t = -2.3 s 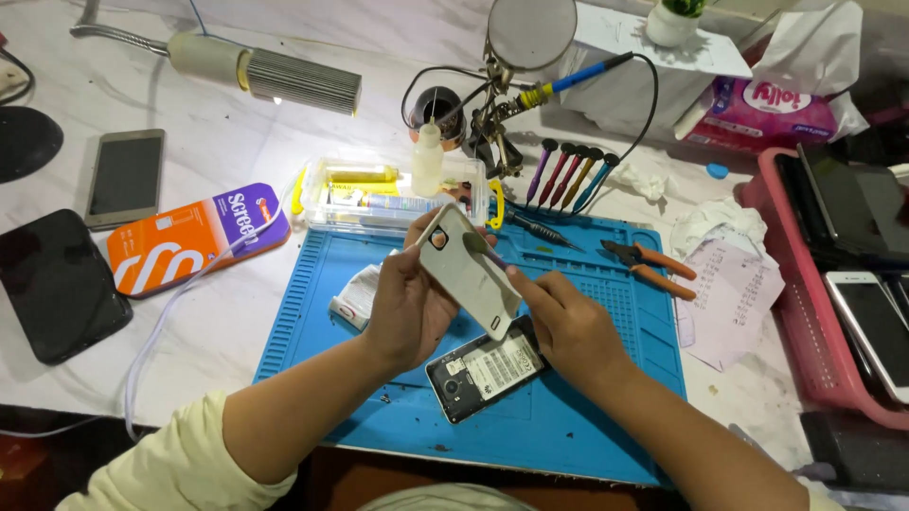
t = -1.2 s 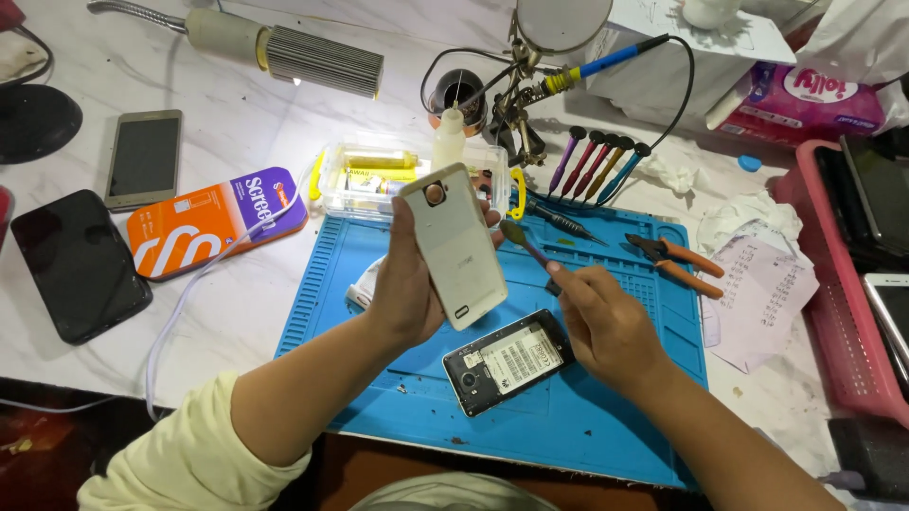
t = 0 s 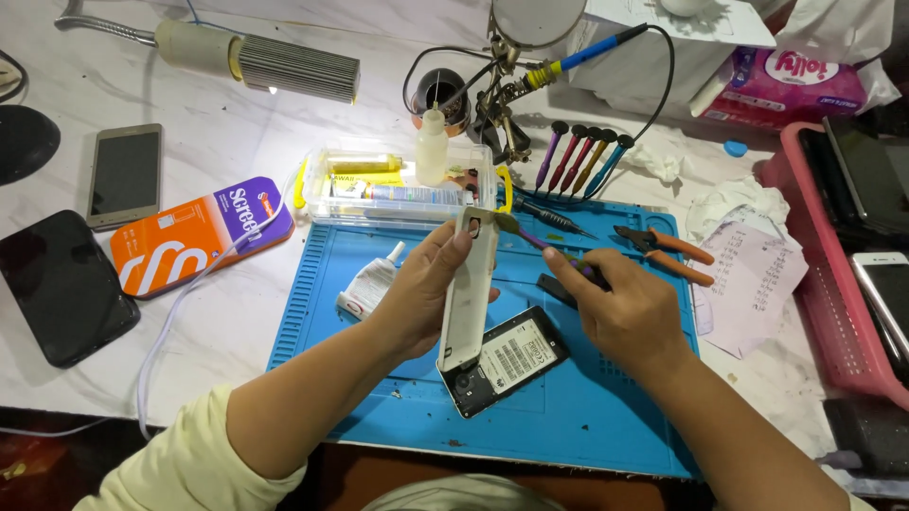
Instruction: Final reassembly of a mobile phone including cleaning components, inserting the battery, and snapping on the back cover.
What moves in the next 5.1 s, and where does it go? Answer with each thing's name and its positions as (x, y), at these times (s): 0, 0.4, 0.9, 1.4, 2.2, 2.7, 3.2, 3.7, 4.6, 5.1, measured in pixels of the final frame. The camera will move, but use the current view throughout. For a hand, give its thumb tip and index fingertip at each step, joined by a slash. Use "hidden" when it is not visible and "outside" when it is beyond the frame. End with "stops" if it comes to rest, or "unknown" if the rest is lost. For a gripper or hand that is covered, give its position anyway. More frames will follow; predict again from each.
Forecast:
white phone back cover: (469, 288) (462, 285) (455, 284) (452, 286) (453, 287) (458, 294) (461, 303) (467, 315) (490, 292) (464, 291)
purple and green toothbrush: (557, 255) (542, 274) (553, 268) (568, 248) (557, 254) (555, 257) (578, 228) (591, 217) (545, 266) (544, 264)
left hand: (463, 233)/(489, 229) (448, 221)/(481, 228) (439, 219)/(479, 237) (442, 215)/(482, 245) (443, 208)/(495, 246) (447, 208)/(499, 252) (457, 212)/(504, 261) (474, 226)/(510, 280) (510, 318)/(513, 245) (474, 320)/(479, 258)
right hand: (587, 267)/(546, 250) (572, 282)/(529, 275) (581, 279)/(540, 270) (598, 259)/(557, 249) (585, 260)/(544, 256) (587, 265)/(546, 256) (596, 254)/(561, 239) (607, 244)/(580, 226) (554, 275)/(536, 253) (570, 266)/(555, 249)

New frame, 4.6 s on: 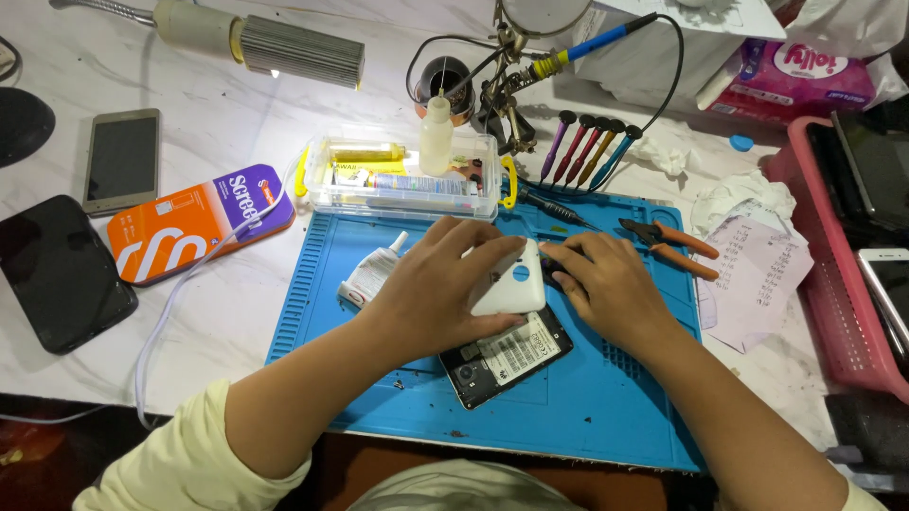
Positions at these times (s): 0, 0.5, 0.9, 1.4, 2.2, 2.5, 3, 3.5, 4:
white phone back cover: (500, 284) (471, 284) (452, 268) (457, 265) (466, 250) (506, 340) (556, 335) (556, 335) (509, 321)
purple and green toothbrush: (551, 260) (550, 257) (570, 256) stops
white phone with exposed battery: (506, 353) (506, 353) (503, 346) (517, 357) (655, 241) (709, 212) (620, 262) (552, 305) (453, 226)
left hand: (516, 312)/(521, 238) (479, 313)/(485, 250) (463, 294)/(463, 241) (467, 295)/(467, 242) (486, 288)/(484, 212) (494, 383)/(530, 327) (535, 360)/(545, 265) (540, 345)/(544, 283) (452, 214)/(441, 174)
right hand: (560, 269)/(542, 247) (576, 260)/(561, 243) (534, 341)/(526, 299) (535, 397)/(517, 326) (671, 297)/(632, 207) (740, 254)/(641, 196) (622, 312)/(561, 246) (552, 364)/(538, 253) (522, 374)/(500, 302)

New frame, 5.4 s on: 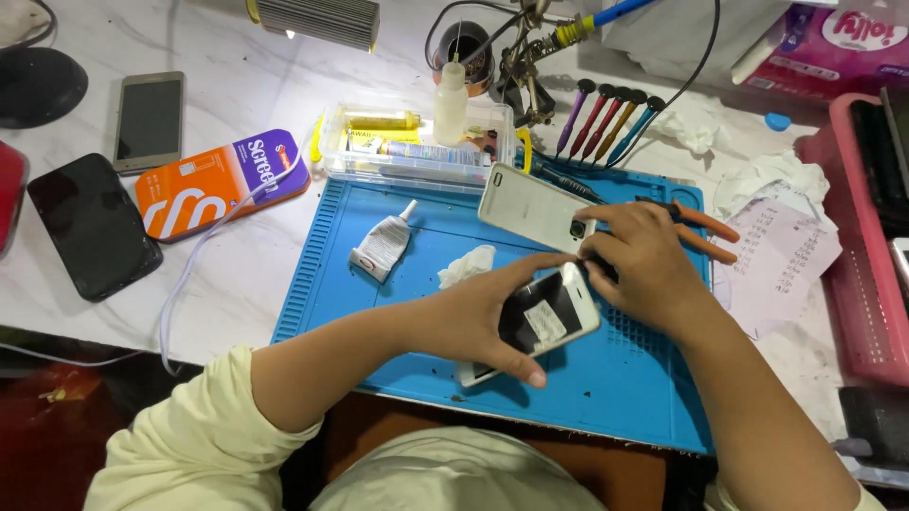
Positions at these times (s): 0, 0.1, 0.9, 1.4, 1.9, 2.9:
white phone back cover: (535, 209) (532, 218) (533, 241) stops
white phone with exposed battery: (531, 324) (526, 297) (560, 258) (531, 308) stops
left hand: (545, 389)/(570, 254) (544, 342)/(549, 227) (509, 227)/(513, 166) (474, 202)/(488, 161) (485, 207)/(492, 161) (488, 218)/(501, 192)
right hand: (588, 261)/(590, 256) (593, 253)/(591, 237) (591, 261)/(563, 223) (564, 297)/(551, 263) outside/(683, 447) outside

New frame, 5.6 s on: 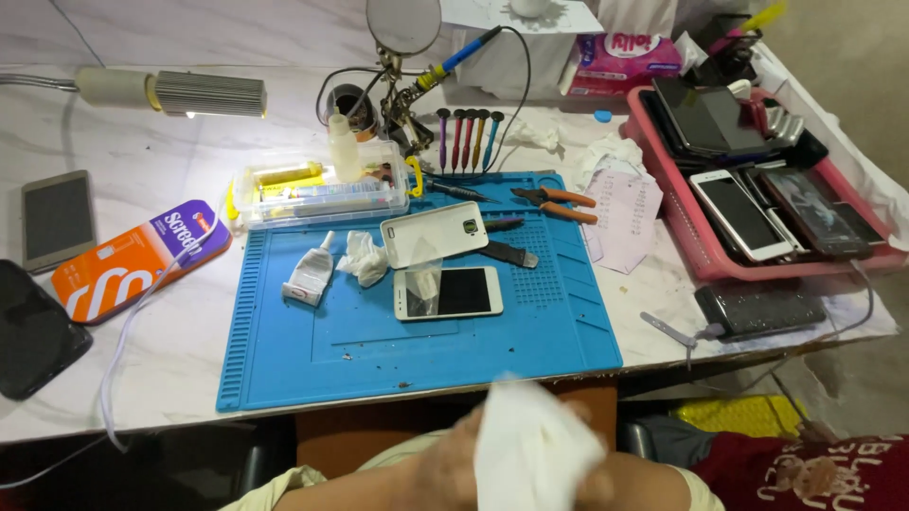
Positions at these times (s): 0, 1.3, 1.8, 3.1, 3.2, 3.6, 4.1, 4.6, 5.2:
white phone with exposed battery: (449, 292) (449, 292) (449, 292) (465, 298) (473, 299) (489, 290) (498, 262) (486, 253) (478, 262)
crumpled white tissue: hidden (686, 279) (646, 252) stops

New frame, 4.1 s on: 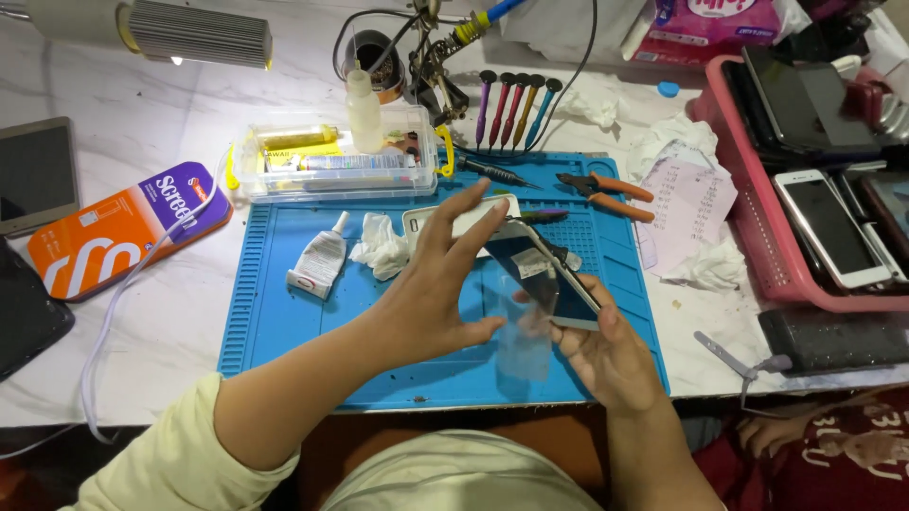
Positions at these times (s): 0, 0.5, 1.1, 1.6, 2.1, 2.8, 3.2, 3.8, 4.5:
white phone with exposed battery: (547, 274) (532, 262) (513, 273) (516, 273) (514, 269) (504, 271) (501, 277) (498, 263) (506, 292)
left hand: (511, 317)/(507, 211) (489, 292)/(489, 195) (500, 284)/(502, 223) (503, 285)/(500, 226) (501, 279)/(497, 228) (487, 250)/(485, 243) (484, 250)/(478, 248) (475, 234)/(472, 232) (471, 286)/(505, 211)
right hand: (604, 309)/(551, 278) (580, 319)/(555, 279) (560, 326)/(559, 274) (566, 326)/(563, 276) (566, 321)/(562, 273) (563, 323)/(554, 267) (567, 330)/(557, 275) (565, 327)/(560, 277) (539, 403)/(585, 327)

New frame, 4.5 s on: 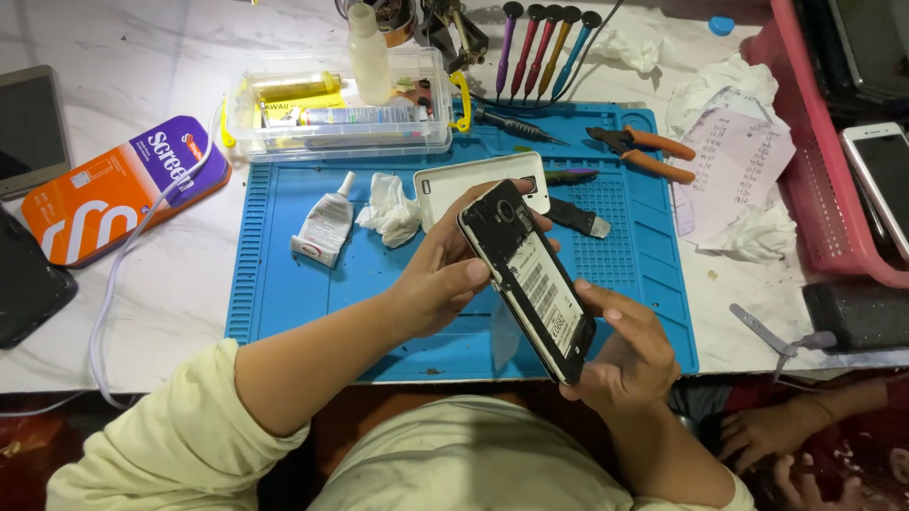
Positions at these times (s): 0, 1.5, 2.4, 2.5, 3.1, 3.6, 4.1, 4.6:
white phone with exposed battery: (528, 281) (565, 231) (568, 243) (568, 243) (546, 245) (546, 290) (540, 297) (543, 304)
left hand: (487, 273)/(528, 182) (486, 224)/(492, 195) (535, 281)/(530, 232) (536, 284)/(530, 231) (503, 236)/(469, 165) (503, 312)/(558, 241) (524, 332)/(550, 248) (531, 345)/(550, 260)
right hand: (559, 393)/(613, 314) (666, 273)/(623, 266) (663, 283)/(629, 263) (661, 284)/(627, 265) (627, 301)/(586, 285) (627, 282)/(590, 282) (611, 273)/(575, 301) (619, 273)/(588, 301)

